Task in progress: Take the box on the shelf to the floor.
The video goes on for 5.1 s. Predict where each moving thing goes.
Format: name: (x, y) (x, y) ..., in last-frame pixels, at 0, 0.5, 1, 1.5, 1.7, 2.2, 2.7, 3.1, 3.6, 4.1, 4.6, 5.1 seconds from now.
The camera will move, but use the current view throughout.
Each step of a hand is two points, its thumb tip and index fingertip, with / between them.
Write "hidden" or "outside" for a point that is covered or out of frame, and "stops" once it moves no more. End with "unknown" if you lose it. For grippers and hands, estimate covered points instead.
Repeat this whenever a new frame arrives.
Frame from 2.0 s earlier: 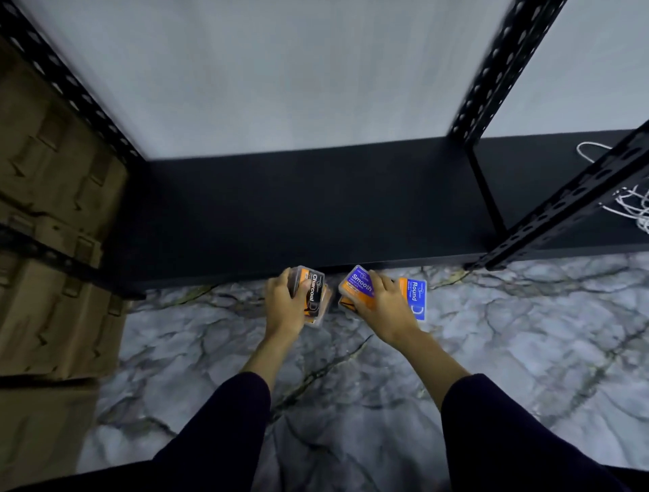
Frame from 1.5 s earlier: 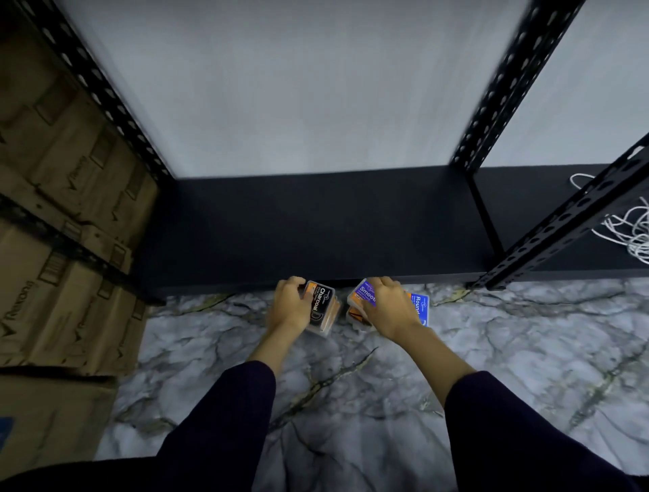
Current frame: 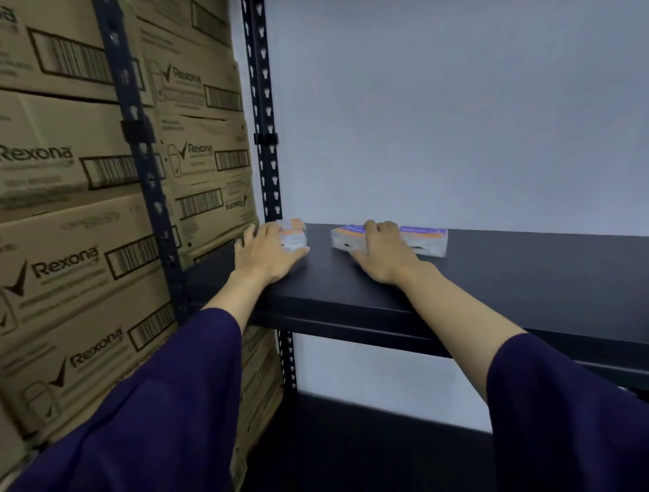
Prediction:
purple Smooth floss box with orange-white back: (292, 240) (310, 253) (326, 264) (433, 342) (531, 471) outside outside outside outside stops
blue Round floss box: (350, 238) (357, 250) (380, 267) outside outside outside outside outside outside hidden hidden hidden
purple Smooth floss box: (424, 240) (424, 240) (424, 240) (424, 240) (424, 240) (424, 240) (424, 240) (424, 240) (424, 240) (424, 240) (406, 237) (402, 240)
left hand: (308, 247)/(277, 222) (334, 265)/(300, 246) (347, 275)/(311, 254) (476, 375)/(410, 320) outside/(510, 447) outside outside outside (447, 436)/(441, 419) (337, 264)/(331, 257) (320, 236)/(313, 227) (309, 235)/(301, 228)
right hand: (355, 248)/(368, 231) (359, 254)/(380, 238) (360, 265)/(372, 241) (536, 377)/(561, 328) outside outside outside outside (527, 476)/(511, 454) (407, 263)/(403, 261) (402, 241)/(417, 227) (390, 244)/(421, 230)

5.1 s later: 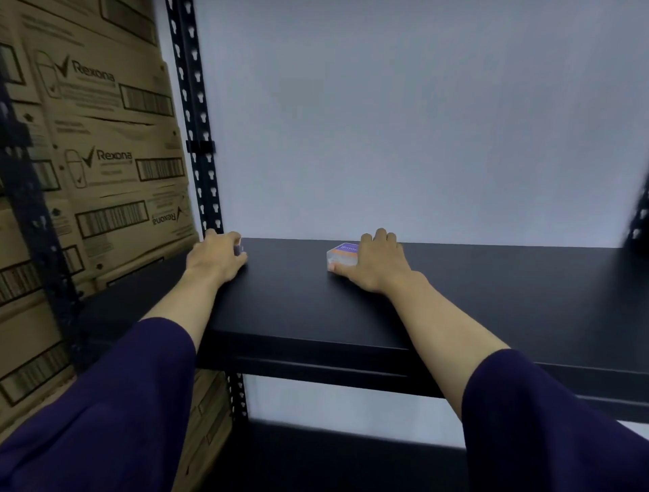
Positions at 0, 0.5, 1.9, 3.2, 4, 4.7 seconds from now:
black Charcoal floss box: (237, 246) (303, 259) outside outside outside outside
purple Smooth floss box: (344, 257) (344, 262) outside outside outside outside
left hand: (245, 252)/(238, 244) (312, 262)/(298, 245) outside outside outside outside
right hand: (329, 261)/(364, 245) (333, 263)/(350, 247) outside outside outside outside

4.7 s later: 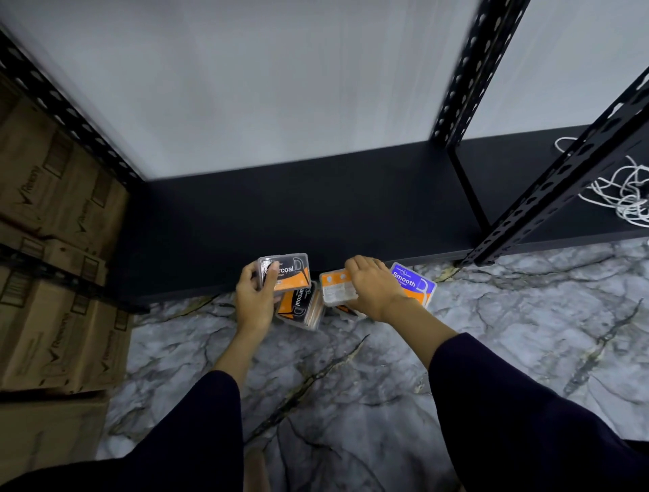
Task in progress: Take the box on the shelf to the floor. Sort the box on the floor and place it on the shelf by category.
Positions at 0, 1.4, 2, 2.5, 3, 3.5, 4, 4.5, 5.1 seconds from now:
purple Smooth floss box: (364, 309) (364, 309) (364, 309) (364, 309) (364, 309) (364, 309) (357, 290) (365, 292) (283, 173)
purple Smooth floss box with orange-white back: (339, 287) hidden outside outside outside stops
black Charcoal floss box: (284, 272) outside outside outside outside outside stops
purple Smooth floss box: (413, 284) (413, 284) (413, 284) (413, 284) (413, 284) (413, 284) (404, 282) (408, 280) (385, 179)

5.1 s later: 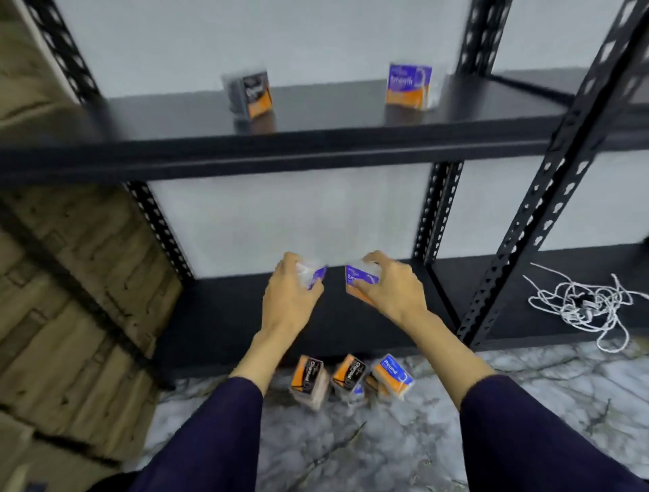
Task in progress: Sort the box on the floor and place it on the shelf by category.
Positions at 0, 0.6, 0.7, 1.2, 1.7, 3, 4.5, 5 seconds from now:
black Charcoal floss box: (307, 374) hidden hidden hidden hidden hidden (314, 370) (315, 323)
purple Smooth floss box: (311, 274) (96, 82) (91, 91) (185, 64) (350, 79) (384, 83) stops
blue Round floss box: (392, 374) hidden hidden hidden hidden hidden (385, 370) (368, 320)
purple Smooth floss box: (361, 279) (185, 76) (167, 62) (285, 37) (397, 78) (422, 84) stops
left hand: (321, 279)/(303, 264) (127, 102)/(93, 76) (118, 104)/(95, 84) (197, 86)/(175, 48) (358, 82)/(347, 54) (280, 96)/(263, 72) (320, 378)/(306, 354) (327, 333)/(308, 308)
right hand: (355, 281)/(365, 259) (206, 111)/(222, 77) (191, 100)/(207, 65) (290, 58)/(312, 27) (400, 90)/(416, 62) (362, 71)/(395, 27) (376, 376)/(384, 352) (359, 332)/(366, 304)

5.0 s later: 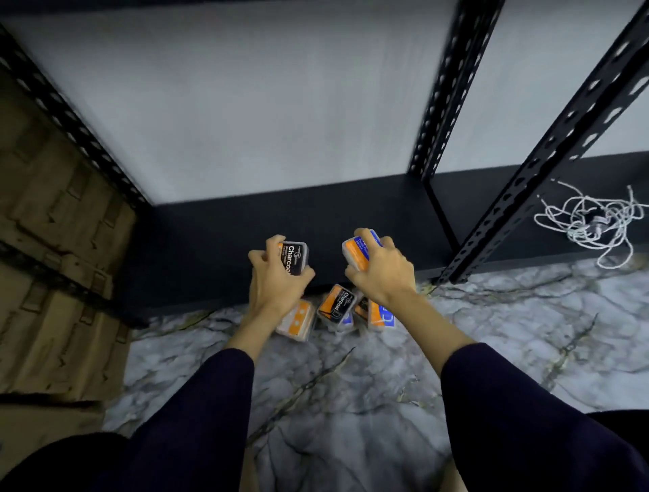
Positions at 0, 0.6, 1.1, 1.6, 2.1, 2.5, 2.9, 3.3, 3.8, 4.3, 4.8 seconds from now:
black Charcoal floss box: (293, 258) outside outside outside outside outside outside outside outside outside outside
blue Round floss box: (360, 250) outside outside outside outside outside outside outside outside stops
left hand: (309, 268)/(284, 238) outside outside outside outside outside outside outside outside outside outside
right hand: (349, 265)/(357, 230) outside outside outside outside outside outside outside outside outside outside

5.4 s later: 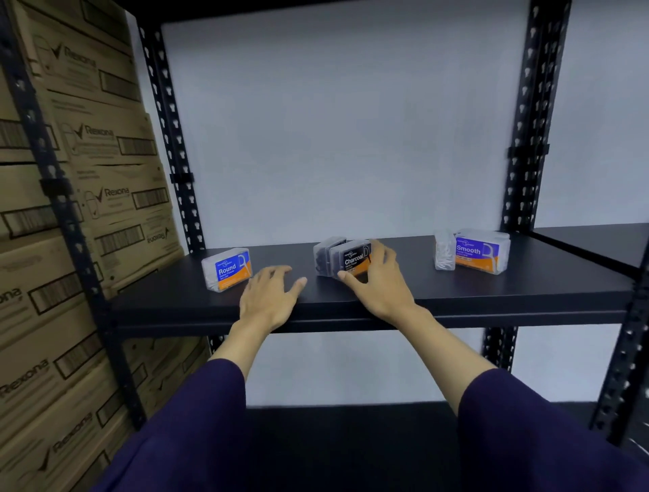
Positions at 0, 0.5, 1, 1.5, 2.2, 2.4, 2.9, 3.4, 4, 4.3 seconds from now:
blue Round floss box: hidden outside outside outside (436, 419) (425, 347) (391, 271) (347, 268) (175, 249) (186, 266)
clear floss box with orange-white back: hidden outside outside outside (373, 425) (354, 354) (310, 274) (307, 289) (289, 282) (289, 283)
left hand: (302, 276)/(289, 267) (357, 378)/(356, 378) outside outside (382, 432)/(359, 389) (365, 361)/(339, 317) (323, 277)/(307, 258) (335, 248)/(338, 236) (170, 248)/(152, 240) (183, 257)/(162, 247)
right hand: (341, 271)/(369, 241) (416, 380)/(418, 368) outside outside (410, 420)/(417, 380) (389, 345)/(425, 301) (373, 264)/(393, 242) (337, 265)/(354, 232) (283, 300)/(287, 269) (283, 301)/(288, 267)

